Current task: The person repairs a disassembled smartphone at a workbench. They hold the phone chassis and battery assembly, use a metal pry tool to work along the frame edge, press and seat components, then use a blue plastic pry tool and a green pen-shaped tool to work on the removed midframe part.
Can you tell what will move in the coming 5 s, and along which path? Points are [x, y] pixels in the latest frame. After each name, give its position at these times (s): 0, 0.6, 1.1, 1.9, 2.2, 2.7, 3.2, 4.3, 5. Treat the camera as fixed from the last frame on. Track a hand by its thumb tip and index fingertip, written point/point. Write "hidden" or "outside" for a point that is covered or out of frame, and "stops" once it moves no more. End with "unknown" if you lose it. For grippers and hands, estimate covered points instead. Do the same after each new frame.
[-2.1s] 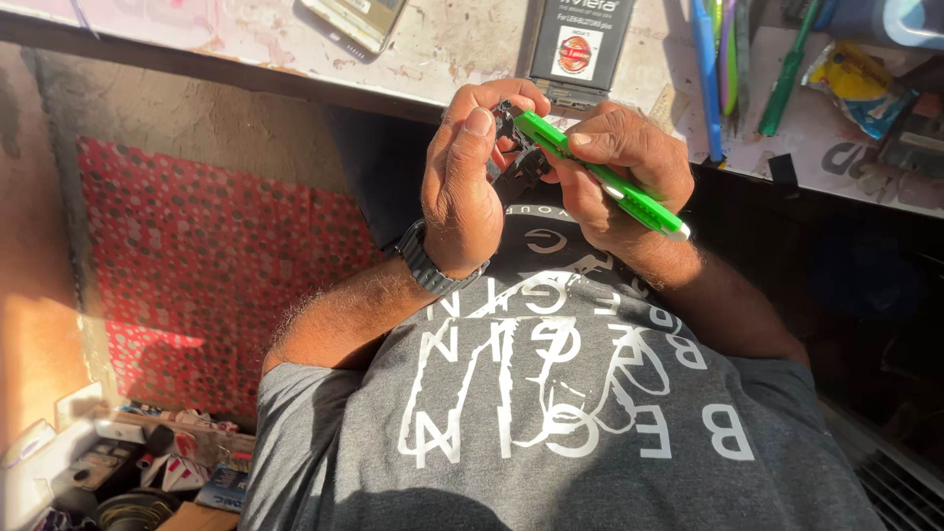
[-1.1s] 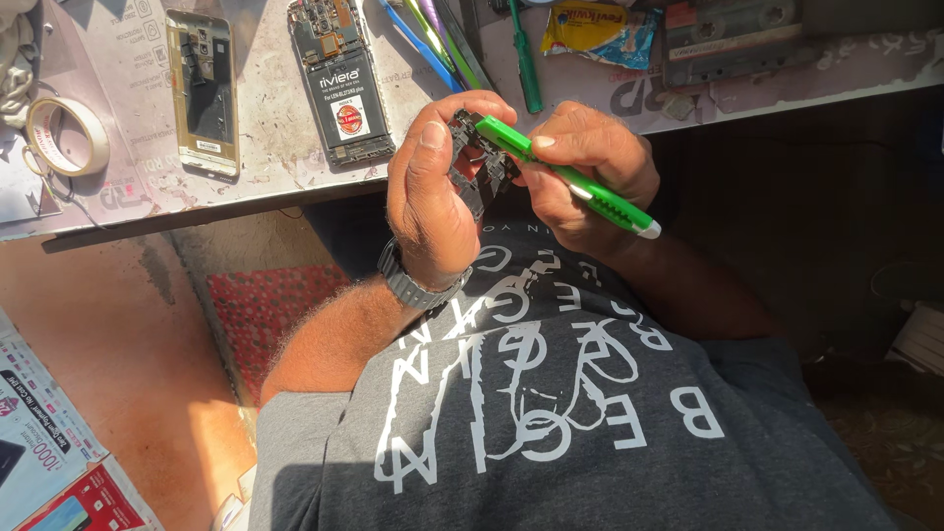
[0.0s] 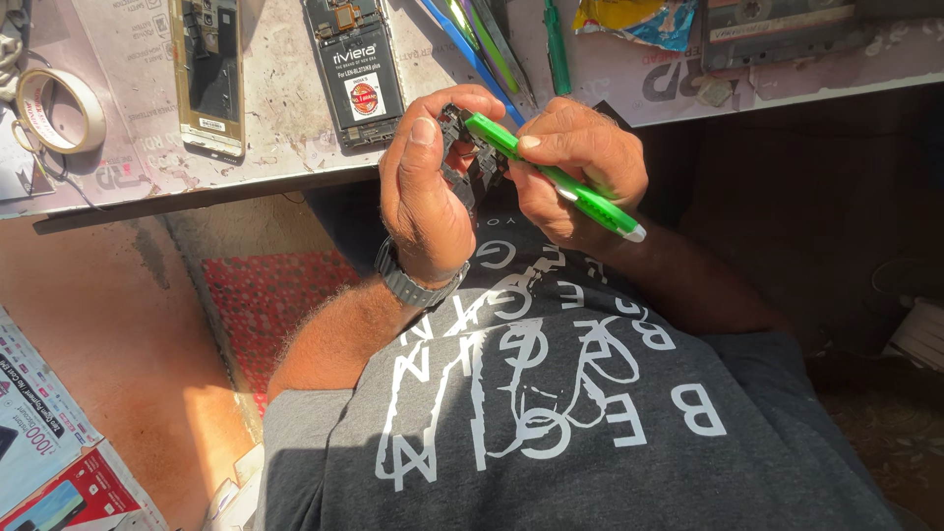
green pen-shaped tool: [555, 177] [566, 193] [563, 199] [544, 185] [528, 168] [528, 166] [528, 162] stops
black plastic phone midframe: [474, 155] [451, 149] [423, 146] [441, 155] [446, 160] [448, 160] [450, 160] stops
left hand: [414, 119]/[484, 117] [386, 121]/[458, 115] [351, 116]/[423, 110] [377, 121]/[445, 115] [385, 125]/[450, 116] [385, 127]/[455, 120] [389, 125]/[459, 121] stops
right hand: [509, 162]/[527, 142] [531, 187]/[542, 159] [519, 186]/[532, 166] [500, 166]/[509, 150] [491, 164]/[498, 138] [489, 162]/[496, 133] [492, 158]/[496, 133] [499, 154]/[504, 128] [499, 156]/[504, 130]

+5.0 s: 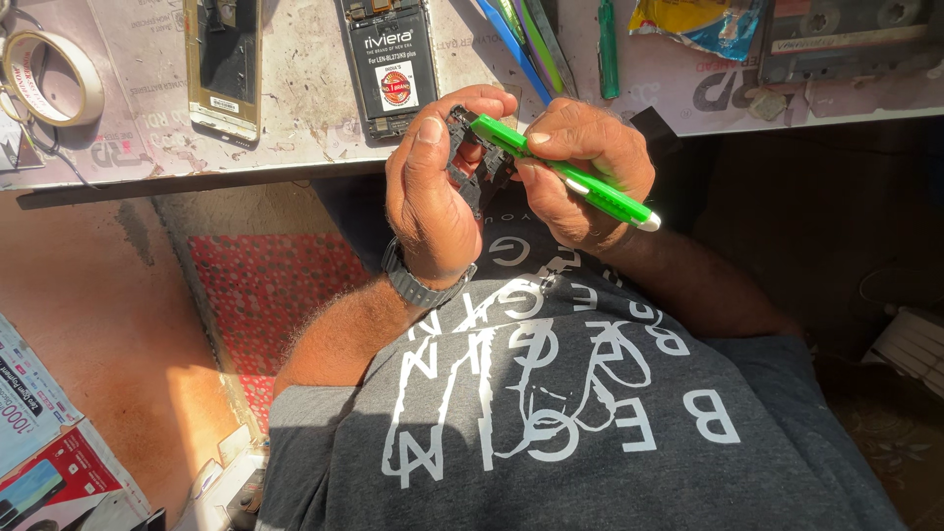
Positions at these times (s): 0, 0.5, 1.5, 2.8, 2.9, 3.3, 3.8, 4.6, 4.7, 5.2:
green pen-shaped tool: [565, 171] [556, 177] [545, 173] [553, 163] [548, 163] [550, 162] [548, 168] [551, 161] [550, 163] [531, 186]
black plastic phone midframe: [479, 159] [473, 161] [466, 157] [466, 155] [464, 154] [467, 153] [466, 156] [467, 153] [466, 153] [455, 185]
left hand: [421, 122]/[489, 119] [417, 121]/[487, 117] [408, 120]/[475, 114] [405, 118]/[476, 111] [406, 119]/[477, 109] [410, 120]/[481, 116] [408, 117]/[479, 113] [410, 117]/[480, 116] [410, 119]/[481, 118] [401, 158]/[463, 145]
right hand: [528, 164]/[539, 139] [513, 171]/[527, 152] [501, 168]/[511, 148] [518, 154]/[527, 132] [509, 157]/[517, 132] [513, 157]/[522, 131] [511, 162]/[520, 141] [518, 150]/[528, 128] [515, 160]/[520, 136] [494, 182]/[500, 161]

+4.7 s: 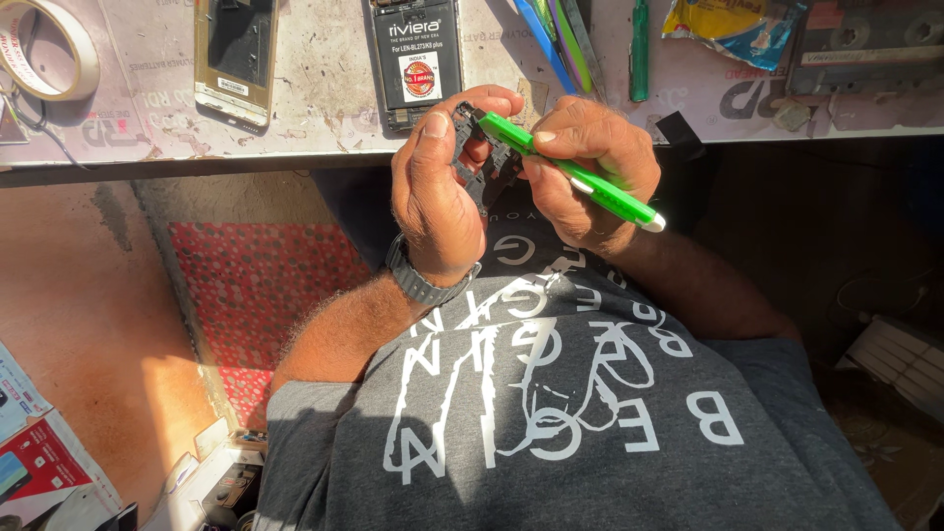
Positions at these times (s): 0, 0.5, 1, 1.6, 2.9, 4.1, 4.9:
green pen-shaped tool: [572, 170] [551, 192] [540, 201] [531, 196] stops
black plastic phone midframe: [484, 155] [470, 187] [454, 209] [450, 204] stops
left hand: [428, 117]/[500, 119] [415, 157]/[479, 146] [431, 192]/[475, 166] [427, 189]/[470, 167] stops
right hand: [535, 164]/[544, 140] [512, 186]/[522, 165] [500, 196]/[504, 177] [497, 197]/[501, 180] [492, 194]/[498, 176] stops

